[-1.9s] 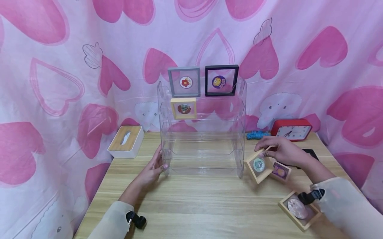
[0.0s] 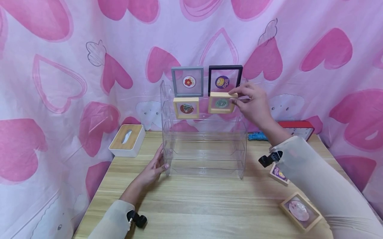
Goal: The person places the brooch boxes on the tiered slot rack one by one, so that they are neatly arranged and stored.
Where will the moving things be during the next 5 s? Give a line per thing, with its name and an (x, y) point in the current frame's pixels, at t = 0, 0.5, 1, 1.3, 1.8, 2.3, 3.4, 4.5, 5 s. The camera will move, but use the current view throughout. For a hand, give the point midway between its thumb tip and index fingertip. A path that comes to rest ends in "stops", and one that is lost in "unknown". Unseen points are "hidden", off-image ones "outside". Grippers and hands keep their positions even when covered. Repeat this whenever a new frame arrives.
small black brooch box: (287, 159) (287, 159) (287, 159) (287, 159) (287, 159) (287, 159) (286, 159) (284, 154) (281, 149)
right hand: (232, 96) (230, 101) (230, 100) (235, 99) (254, 103) (270, 126) (293, 151) (290, 149) (287, 143)

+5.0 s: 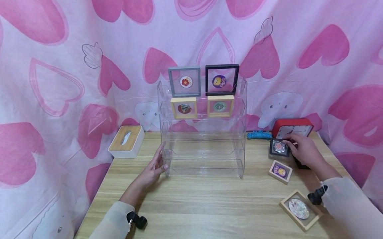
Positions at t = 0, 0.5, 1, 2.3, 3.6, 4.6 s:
small black brooch box: (279, 147) (271, 137) (253, 131) (194, 128) (185, 130) (184, 131)
right hand: (286, 142) (279, 132) (261, 126) (198, 126) (190, 128) (189, 128)

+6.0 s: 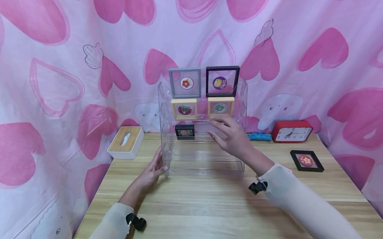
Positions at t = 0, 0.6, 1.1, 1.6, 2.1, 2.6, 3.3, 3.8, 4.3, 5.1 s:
small pale box with purple brooch: (280, 173) (280, 173) (280, 173) (280, 173) (280, 173) (278, 173) (277, 169) (271, 160) (257, 147) (224, 127)
right hand: (209, 128) (239, 128) (258, 133) (269, 153) (274, 166) (275, 167) (275, 162) (274, 154) (263, 143) (231, 125)

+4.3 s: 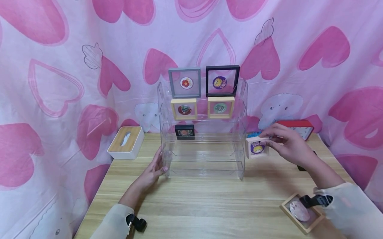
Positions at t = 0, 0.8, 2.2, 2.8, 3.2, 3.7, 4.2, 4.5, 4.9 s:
small pale box with purple brooch: (257, 147) (225, 127) (219, 132) stops
right hand: (264, 143) (231, 125) (227, 130) (247, 129) (268, 131) (297, 139) (312, 149) (313, 151) (313, 153)

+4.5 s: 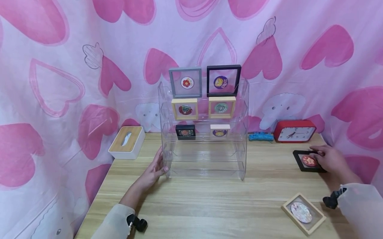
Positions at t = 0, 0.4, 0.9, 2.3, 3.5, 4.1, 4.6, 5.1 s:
black frame box with red brooch: (309, 161) (309, 162) (310, 162) (291, 149) (236, 145) (205, 147) (195, 149) (188, 150)
right hand: (315, 152) (315, 153) (317, 154) (300, 139) (248, 139) (213, 144) (201, 146) (195, 147)

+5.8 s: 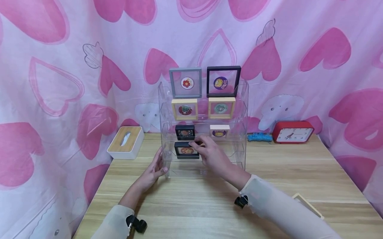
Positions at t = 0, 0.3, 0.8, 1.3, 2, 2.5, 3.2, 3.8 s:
right hand: (195, 148) (194, 148) (194, 148) (192, 148) (190, 148) (199, 152) (240, 155) (271, 164)

